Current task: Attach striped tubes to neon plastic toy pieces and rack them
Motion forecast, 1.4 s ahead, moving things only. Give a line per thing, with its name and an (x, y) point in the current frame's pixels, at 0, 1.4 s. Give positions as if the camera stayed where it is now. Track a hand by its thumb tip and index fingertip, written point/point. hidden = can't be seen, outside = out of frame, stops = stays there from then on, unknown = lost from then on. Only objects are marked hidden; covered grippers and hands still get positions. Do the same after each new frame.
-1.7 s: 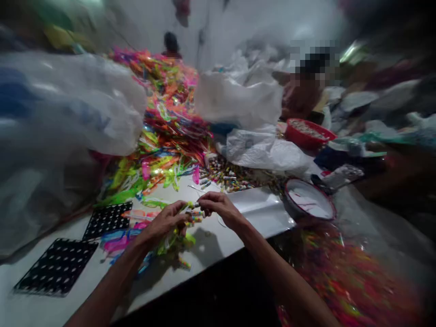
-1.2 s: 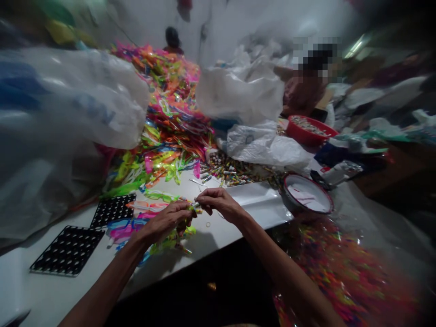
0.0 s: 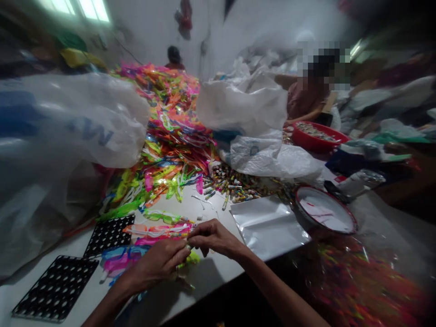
left hand: (188, 251)/(183, 264) (193, 193)/(193, 187)
right hand: (191, 238)/(188, 240) (201, 187)/(196, 186)

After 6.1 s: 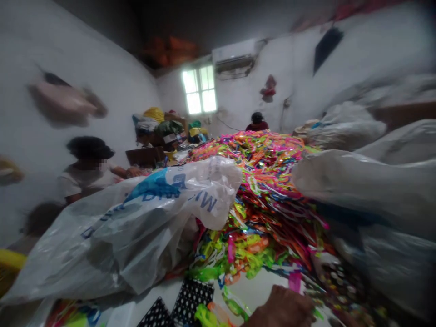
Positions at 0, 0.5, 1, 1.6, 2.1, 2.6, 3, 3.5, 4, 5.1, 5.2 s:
small striped tube: hidden hidden (341, 324) outside outside outside hidden hidden hidden hidden hidden
small striped tube: hidden hidden hidden hidden hidden hidden hidden hidden (301, 318) outside outside

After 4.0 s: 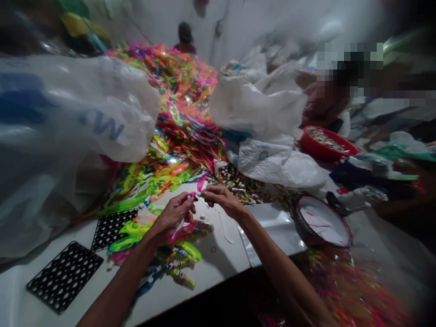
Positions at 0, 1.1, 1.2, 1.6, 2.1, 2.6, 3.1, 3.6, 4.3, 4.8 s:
neon pink plastic toy piece: (184, 211) (170, 248) (168, 249) (162, 253) (156, 252) (148, 253) (134, 252) (134, 252) hidden hidden
small striped tube: (202, 194) (196, 221) (195, 222) (193, 224) (186, 227) (181, 229) hidden hidden hidden hidden
green and white plastic toy piece: hidden hidden hidden hidden hidden hidden hidden hidden (175, 222) (176, 231)
small striped tube: hidden hidden hidden hidden hidden hidden hidden (221, 187) (185, 217) (184, 226)
left hand: (197, 198)/(196, 205) (192, 229)/(191, 234) (191, 230)/(190, 235) (187, 233)/(188, 237) (190, 232)/(190, 244) (183, 237)/(188, 245) (145, 197)/(144, 197) (151, 195)/(152, 195) (182, 221)/(178, 226) (188, 234)/(184, 240)
right hand: (203, 193)/(202, 200) (198, 217)/(206, 225) (197, 217)/(205, 225) (194, 219)/(202, 229) (189, 228)/(200, 236) (178, 231)/(188, 240) (227, 190)/(226, 187) (220, 189)/(220, 189) (186, 218)/(185, 214) (188, 224)/(184, 226)

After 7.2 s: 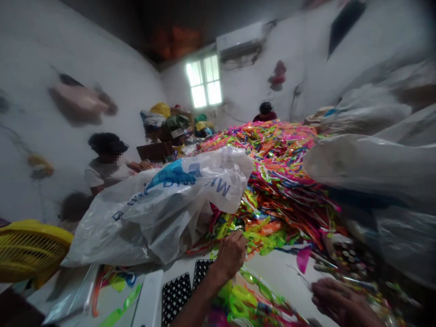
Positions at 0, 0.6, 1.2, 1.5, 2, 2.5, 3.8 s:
neon green plastic toy piece: (240, 238) (295, 313) outside (296, 326) (264, 278) (264, 278) hidden
small striped tube: hidden (321, 316) outside (314, 326) (300, 291) stops
left hand: (245, 251)/(251, 251) (306, 314)/outside outside outside (251, 265)/(251, 266) (252, 256)/(252, 255) outside
right hand: (314, 286)/(318, 290) (320, 306)/(315, 303) outside outside outside/(386, 318) (349, 311)/(353, 319) outside

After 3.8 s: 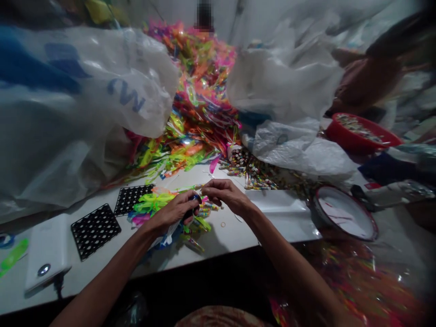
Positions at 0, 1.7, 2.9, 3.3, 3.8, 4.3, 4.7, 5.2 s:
blue plastic toy piece: (178, 218) (173, 199) hidden hidden hidden hidden hidden hidden
small striped tube: (200, 193) (187, 183) hidden hidden hidden hidden hidden hidden
neon yellow plastic toy piece: hidden hidden (195, 199) (195, 204) (178, 189) (182, 192) hidden hidden
small striped tube: hidden (233, 170) (205, 191) (206, 199) (199, 185) (199, 186) hidden hidden
neon yellow plastic toy piece: hidden hidden hidden hidden hidden hidden (195, 177) (209, 197)
small striped tube: hidden hidden hidden hidden hidden hidden (219, 171) (224, 190)
left hand: (202, 201)/(201, 206) (164, 166)/(164, 166) (205, 198)/(205, 203) (209, 200)/(202, 210) (192, 181)/(188, 185) unknown
right hand: (204, 191)/(204, 195) (236, 173)/(233, 170) (211, 190)/(206, 192) (211, 202)/(206, 200) (216, 189)/(213, 183) (221, 166)/(220, 165) (224, 171)/(219, 171) (232, 187)/(227, 190)

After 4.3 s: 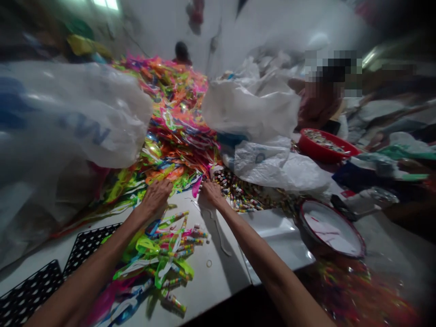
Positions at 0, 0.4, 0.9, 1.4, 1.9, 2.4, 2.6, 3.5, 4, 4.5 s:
neon yellow plastic toy piece: hidden (168, 213) (181, 242) (183, 251) (155, 212) hidden hidden hidden hidden hidden
small striped tube: hidden (198, 200) (201, 227) (200, 242) (193, 225) (189, 215) (189, 215) hidden hidden hidden
neon green plastic toy piece: hidden hidden hidden hidden hidden (176, 185) (176, 193) (186, 241) (193, 254) (191, 254)
small striped tube: hidden hidden hidden hidden hidden hidden (214, 187) (210, 230) (211, 244) (206, 250)
right hand: (203, 190)/(202, 189) (202, 201)/(197, 200) (208, 226)/(204, 228) (203, 244)/(199, 248) (209, 214)/(207, 212) (232, 200)/(228, 200) (220, 197)/(215, 193) (214, 236)/(210, 230) (217, 248)/(208, 241) (214, 257)/(206, 247)

